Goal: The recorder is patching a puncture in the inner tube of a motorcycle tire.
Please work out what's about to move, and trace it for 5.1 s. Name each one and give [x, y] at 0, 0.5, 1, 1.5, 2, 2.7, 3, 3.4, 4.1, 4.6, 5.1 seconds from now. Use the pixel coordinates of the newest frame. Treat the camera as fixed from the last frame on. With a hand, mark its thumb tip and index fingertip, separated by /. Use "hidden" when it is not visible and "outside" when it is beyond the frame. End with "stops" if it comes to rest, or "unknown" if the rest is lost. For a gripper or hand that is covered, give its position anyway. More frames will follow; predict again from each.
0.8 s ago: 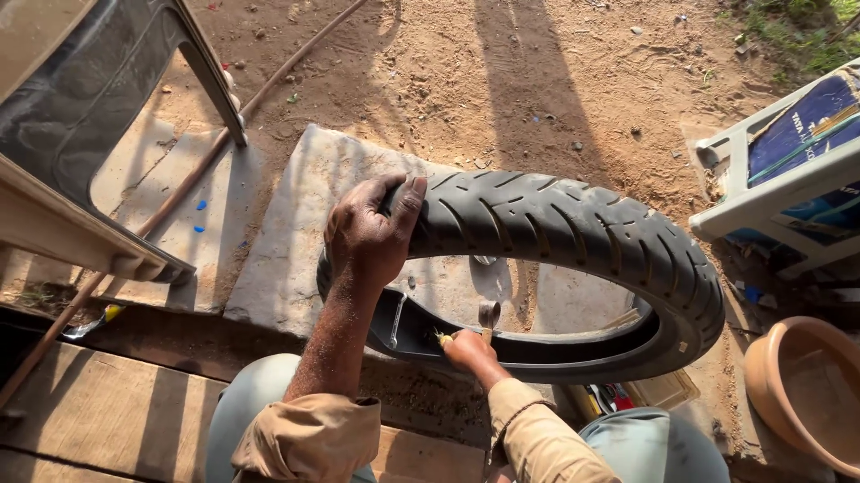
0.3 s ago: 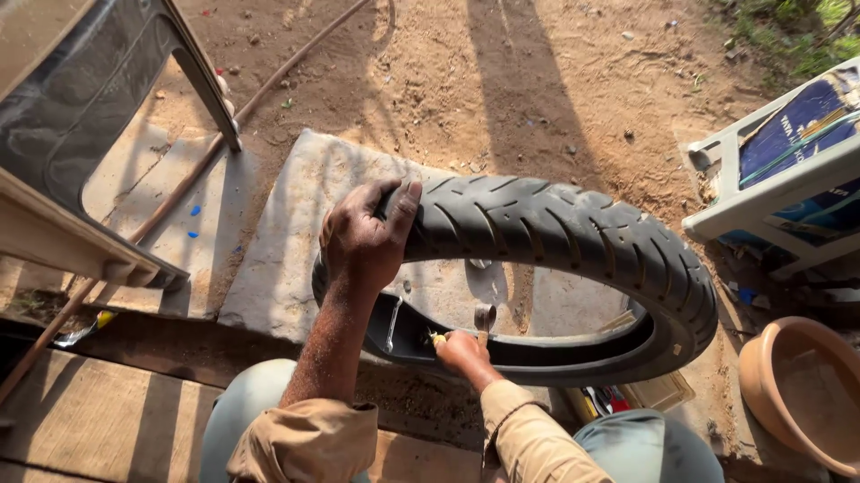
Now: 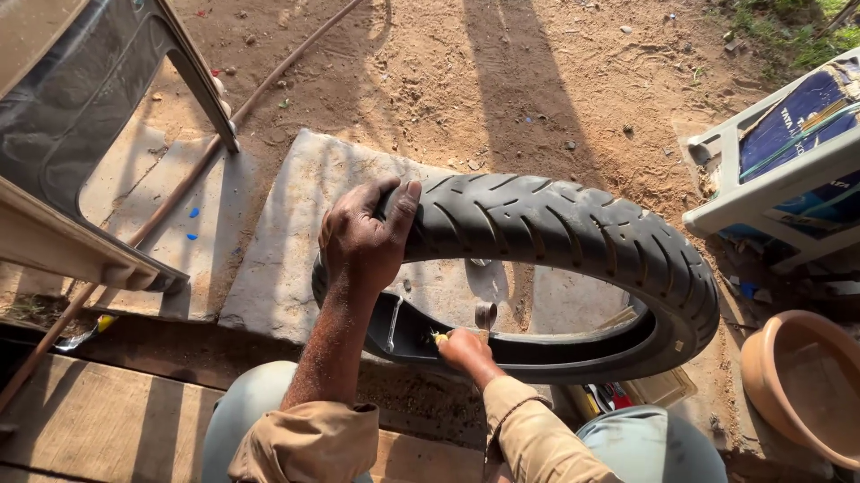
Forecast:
black motorcycle tire: [516, 278] [515, 276] [509, 268] [517, 256] [515, 258] [519, 256] [520, 253] [520, 255] [529, 280] [527, 272] [532, 271]
left hand: [414, 189]/[392, 184] [413, 184]/[393, 180] [410, 180]/[394, 176] [421, 176]/[399, 173] [423, 173]/[404, 172] [428, 170]/[407, 166] [428, 168]/[407, 162] [425, 172]/[407, 172] [428, 186]/[408, 179] stops
right hand: [439, 342]/[448, 342] [440, 343]/[449, 339] [445, 342]/[451, 335] [440, 342]/[448, 336] [443, 342]/[449, 331] [440, 340]/[446, 328] [438, 343]/[444, 332] [446, 350]/[461, 343] [435, 338]/[444, 339] [452, 346]/[469, 344] [450, 346]/[459, 329]

